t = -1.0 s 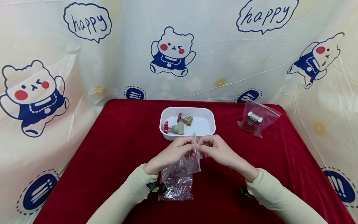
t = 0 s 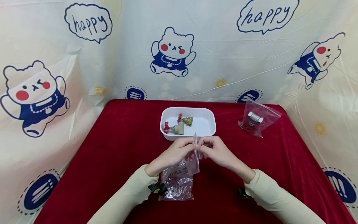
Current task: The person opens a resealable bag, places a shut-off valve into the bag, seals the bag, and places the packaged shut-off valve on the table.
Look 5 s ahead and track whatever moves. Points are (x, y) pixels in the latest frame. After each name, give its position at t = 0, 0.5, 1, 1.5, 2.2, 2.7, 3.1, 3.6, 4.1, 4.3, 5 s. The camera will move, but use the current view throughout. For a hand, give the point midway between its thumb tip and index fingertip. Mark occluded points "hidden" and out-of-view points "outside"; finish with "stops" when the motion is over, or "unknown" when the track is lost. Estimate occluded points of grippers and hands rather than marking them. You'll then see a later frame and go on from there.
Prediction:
left hand: (191, 148) (190, 148) (187, 149) (182, 146) (194, 159) (192, 153) (189, 152) (188, 152) (185, 149) (191, 145) (201, 151)
right hand: (193, 149) (195, 149) (194, 147) (200, 147) (198, 144) (194, 153) (199, 155) (196, 158) (198, 158) (197, 156) (193, 158)

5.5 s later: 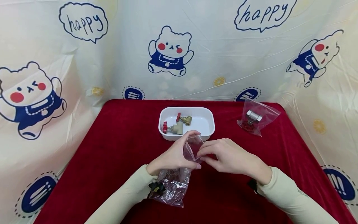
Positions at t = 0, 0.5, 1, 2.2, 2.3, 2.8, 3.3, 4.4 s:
right hand: (194, 160) (192, 156) (200, 123) (183, 108) (181, 109) (175, 115) (172, 123) (173, 130)

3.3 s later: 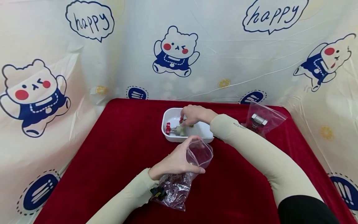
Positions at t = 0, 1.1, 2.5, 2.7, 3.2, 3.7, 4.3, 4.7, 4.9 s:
gray shut-off valve with red handwheel: (176, 130) (175, 130) (176, 131) (176, 131) (176, 131) (175, 127) (179, 123) (181, 119) (183, 115)
left hand: (198, 155) (197, 155) (198, 154) (198, 154) (199, 154) (198, 153) (198, 151) (197, 149) (195, 148)
right hand: (176, 124) (177, 131) (179, 132) (178, 132) (177, 132) (173, 127) (176, 122) (179, 117) (180, 114)

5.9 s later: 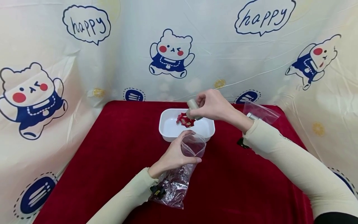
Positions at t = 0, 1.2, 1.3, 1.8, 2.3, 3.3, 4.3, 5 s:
gray shut-off valve with red handwheel: (190, 113) (200, 127) (200, 128) (200, 131) (199, 131) (197, 136) (195, 140) (194, 142)
right hand: (189, 111) (198, 124) (198, 126) (198, 129) (197, 131) (195, 137) (193, 142) (193, 143)

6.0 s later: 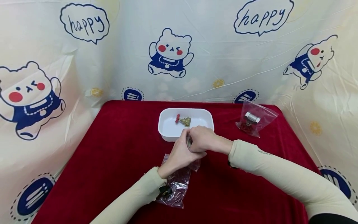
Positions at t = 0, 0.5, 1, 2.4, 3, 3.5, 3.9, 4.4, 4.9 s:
clear resealable plastic bag: (195, 158) (194, 159) (193, 159) (192, 153) (196, 152) (199, 150) (201, 149) (199, 150) (198, 153)
gray shut-off valve with red handwheel: (190, 144) (189, 144) (189, 145) (191, 152) (194, 152) (199, 151) (200, 150) (198, 151) (197, 153)
left hand: (195, 142) (194, 143) (194, 143) (181, 137) (181, 140) stops
right hand: (189, 145) (187, 146) (187, 146) (197, 154) (203, 149) (209, 142) (212, 138) (192, 139) (184, 140)

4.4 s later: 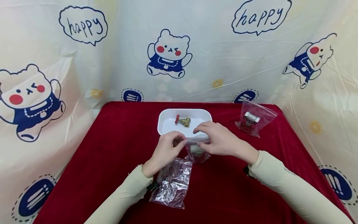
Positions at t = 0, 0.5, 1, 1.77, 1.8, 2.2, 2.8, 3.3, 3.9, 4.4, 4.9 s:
right hand: (191, 139) (183, 141) (183, 142) (188, 142) (189, 141) (190, 141) (193, 142) (195, 142) (199, 142) (201, 142) (203, 142)

